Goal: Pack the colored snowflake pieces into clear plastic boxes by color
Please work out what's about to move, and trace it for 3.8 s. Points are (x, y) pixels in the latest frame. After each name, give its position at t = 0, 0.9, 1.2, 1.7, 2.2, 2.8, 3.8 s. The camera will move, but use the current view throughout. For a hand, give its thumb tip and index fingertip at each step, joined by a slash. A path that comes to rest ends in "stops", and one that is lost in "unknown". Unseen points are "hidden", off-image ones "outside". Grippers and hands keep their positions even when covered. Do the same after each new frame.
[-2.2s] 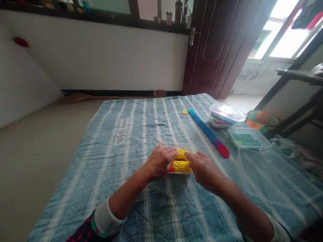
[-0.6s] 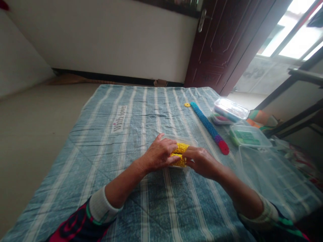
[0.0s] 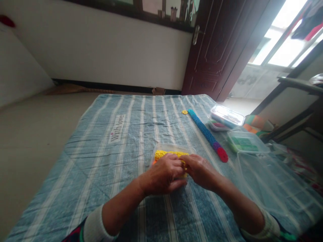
yellow snowflake piece: (185, 112) (185, 112) (182, 112) (181, 113) (187, 156) (191, 162) hidden
left hand: (185, 183)/(185, 179) (184, 178)/(182, 181) (186, 179)/(180, 179) (185, 178)/(183, 180) (185, 175)/(184, 181) (184, 177)/(188, 175) (172, 185)/(174, 169)
right hand: (184, 167)/(180, 168) (189, 111)/(184, 112) (185, 113)/(181, 114) (185, 113)/(181, 113) (195, 160)/(194, 171) (193, 161)/(197, 169) (183, 172)/(184, 169)

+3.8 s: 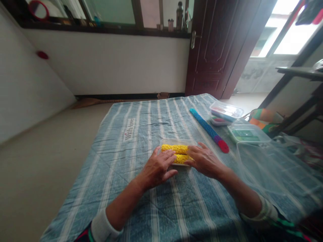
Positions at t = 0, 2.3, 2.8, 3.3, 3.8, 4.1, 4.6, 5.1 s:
clear plastic lid: (289, 168) (289, 168) (288, 169) (297, 173) (213, 180) (200, 167) (186, 151) (178, 150)
left hand: (176, 172)/(178, 159) (158, 152)/(155, 145) (160, 152)/(155, 146) (160, 153)/(156, 146) (169, 158)/(174, 163) (170, 161)/(169, 169) (169, 149)/(163, 145) (162, 149)/(160, 145)
right hand: (185, 161)/(186, 159) (289, 184)/(285, 188) outside outside (239, 178)/(236, 176) unknown

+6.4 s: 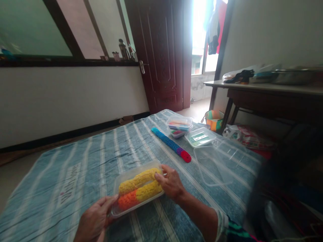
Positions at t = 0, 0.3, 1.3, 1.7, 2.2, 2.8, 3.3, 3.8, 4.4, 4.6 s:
clear box of yellow and orange pieces: (139, 188) (169, 151) (202, 135) (203, 135) (204, 138) stops
clear plastic lid: (139, 184) (169, 147) (202, 132) (203, 132) (205, 135) stops
clear plastic box: (213, 166) (213, 166) (213, 166) (213, 166) (210, 168) (166, 198) (131, 192) (135, 195) stops
left hand: (120, 194)/(119, 198) (153, 154)/(150, 158) unknown
right hand: (155, 174)/(153, 174) (182, 142)/(180, 142) (212, 127)/(211, 130) (216, 125)/(214, 129) (219, 163)/(218, 162) (176, 192)/(179, 185) (176, 184)/(176, 187) (192, 160)/(186, 156) stops

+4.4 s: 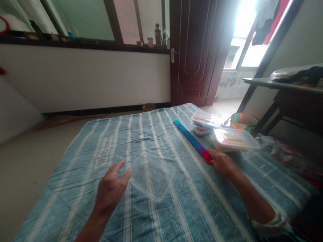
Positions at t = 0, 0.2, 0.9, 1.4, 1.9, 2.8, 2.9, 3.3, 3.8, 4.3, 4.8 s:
clear plastic box: (153, 176) (153, 177) (160, 184) (161, 185) (160, 192) stops
red snowflake pieces: (207, 157) (207, 157) (208, 157) (208, 157) (209, 159) (147, 198) (147, 198) (144, 195) (146, 199) (146, 191) (147, 193)
right hand: (212, 161)/(206, 155) (211, 161)/(204, 154) (211, 162)/(205, 155) (211, 161)/(206, 154) (209, 162)/(208, 161) (154, 192)/(147, 203) (153, 191)/(143, 198) (153, 190)/(146, 191) (152, 193)/(145, 196) (151, 191)/(145, 190) (211, 155)/(202, 151)

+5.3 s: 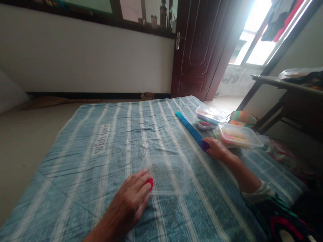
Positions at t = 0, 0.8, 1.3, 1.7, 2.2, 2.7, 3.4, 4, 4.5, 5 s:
purple snowflake pieces: (205, 145) (208, 148) (159, 184) (154, 185) (153, 184) (153, 184) (153, 189) (152, 186) (155, 188) (154, 183)
left hand: (147, 190)/(155, 186) (150, 192)/(156, 188) (150, 193)/(156, 188) (150, 193)/(155, 187) (147, 193)/(153, 190) (148, 193)/(154, 179) (148, 191)/(155, 181) (148, 192)/(156, 181) (150, 192)/(158, 185) (148, 188)/(155, 186)
right hand: (209, 150)/(201, 142) (210, 151)/(206, 149) (163, 183)/(159, 188) (159, 186)/(155, 191) (160, 184)/(150, 182) (158, 182)/(144, 176) (154, 183)/(146, 177) (155, 182)/(145, 175) (156, 181)/(143, 174) (162, 166)/(154, 159)

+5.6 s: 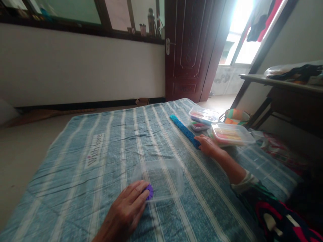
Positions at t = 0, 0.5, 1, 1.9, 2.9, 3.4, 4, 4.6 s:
blue snowflake pieces: (196, 143) (197, 143) (197, 143) (198, 145) (155, 195) (155, 192) (154, 191) (152, 192)
right hand: (201, 146)/(193, 142) (201, 146)/(195, 143) (202, 146)/(197, 142) (203, 145)/(197, 142) (164, 189)/(154, 194) (156, 190)/(148, 188) (160, 184)/(150, 180) (198, 144)/(191, 137)

